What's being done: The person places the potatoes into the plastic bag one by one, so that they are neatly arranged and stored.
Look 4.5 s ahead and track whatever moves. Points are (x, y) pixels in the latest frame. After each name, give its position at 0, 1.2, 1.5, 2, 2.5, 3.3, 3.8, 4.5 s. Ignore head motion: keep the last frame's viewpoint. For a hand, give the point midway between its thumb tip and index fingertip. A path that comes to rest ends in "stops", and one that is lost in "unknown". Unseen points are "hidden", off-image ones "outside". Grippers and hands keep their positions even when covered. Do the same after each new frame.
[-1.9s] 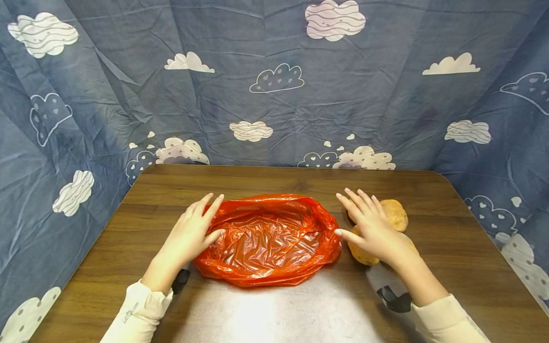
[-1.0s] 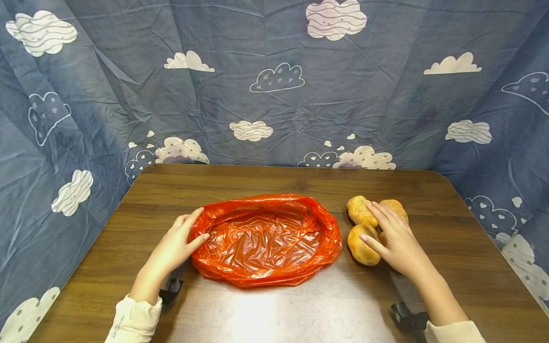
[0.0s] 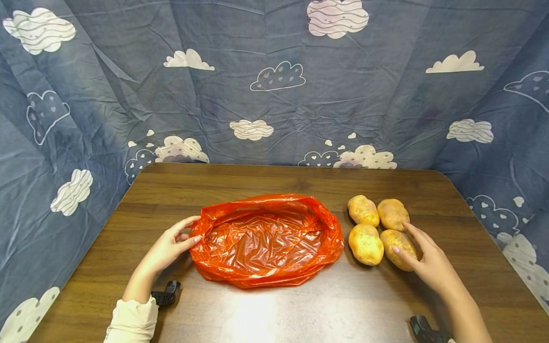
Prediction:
yellow potato: (399, 250) (403, 246) (399, 241) (378, 228) (354, 221) (301, 221) (268, 227) (237, 233)
right hand: (404, 233) (408, 238) (405, 234) (384, 225) (361, 219) (307, 218) (273, 223) (243, 228)

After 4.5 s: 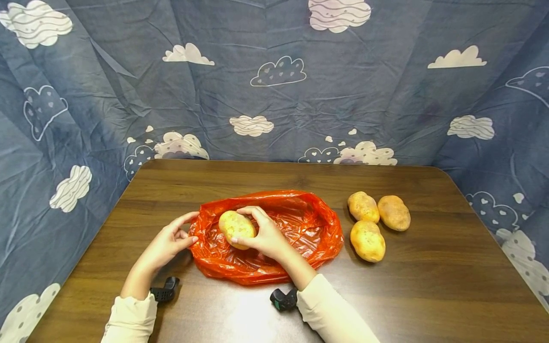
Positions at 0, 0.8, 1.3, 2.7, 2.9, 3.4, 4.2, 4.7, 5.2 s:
yellow potato: (238, 230) (227, 236) (223, 239) stops
right hand: (244, 225) (233, 230) (236, 227) (282, 212) (294, 210) (317, 209) (359, 218) (378, 225) (377, 232)

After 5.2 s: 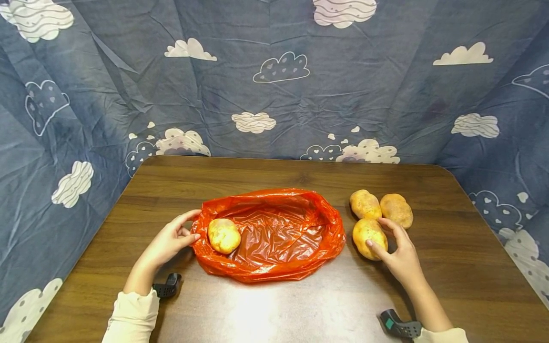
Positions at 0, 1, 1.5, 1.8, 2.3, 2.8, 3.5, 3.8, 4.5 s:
yellow potato: (370, 239) (369, 239) (369, 235) (368, 234) (361, 230) (341, 226) (309, 225) (295, 225) (268, 225)
right hand: (380, 231) (378, 232) (379, 228) (378, 228) (372, 224) (352, 220) (318, 219) (303, 218) (275, 219)

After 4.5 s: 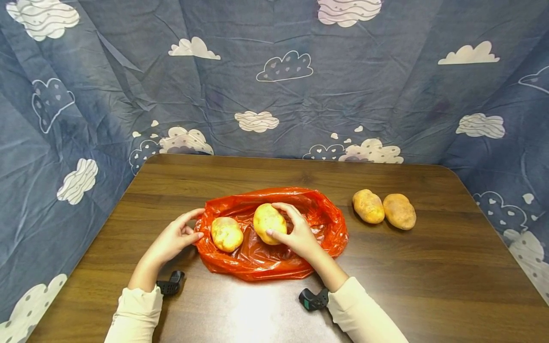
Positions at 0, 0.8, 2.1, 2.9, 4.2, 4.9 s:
yellow potato: (270, 224) (257, 231) stops
right hand: (278, 217) (264, 223) (272, 220) (305, 215) (375, 200) (408, 203)

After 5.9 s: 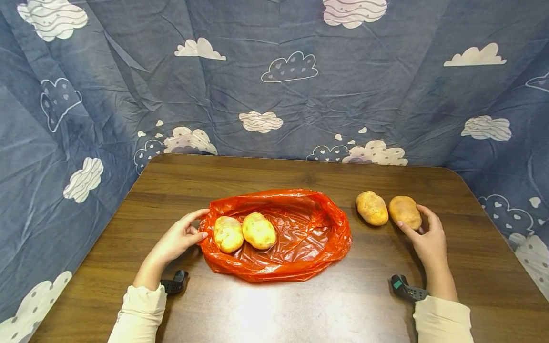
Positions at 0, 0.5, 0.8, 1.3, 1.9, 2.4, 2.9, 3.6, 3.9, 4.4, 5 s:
brownish yellow potato: (405, 213) (405, 211) (403, 207) (392, 199) (366, 196) (337, 204) (310, 219) (294, 226) (291, 226) stops
right hand: (415, 213) (415, 211) (411, 208) (401, 202) (377, 203) (349, 212) (322, 225) (306, 231) (302, 231) stops

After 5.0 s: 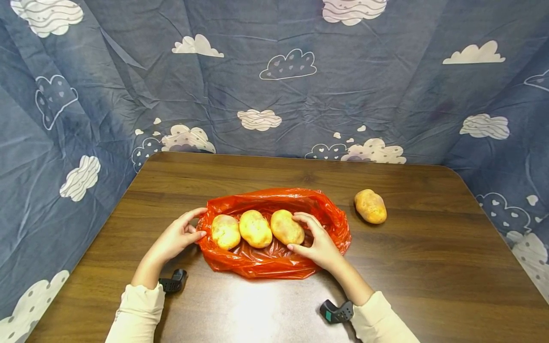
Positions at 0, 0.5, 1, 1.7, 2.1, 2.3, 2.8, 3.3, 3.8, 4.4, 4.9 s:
right hand: (299, 231) (302, 228) (308, 223) (339, 209) (360, 203) (364, 203) (375, 204) (380, 207) stops

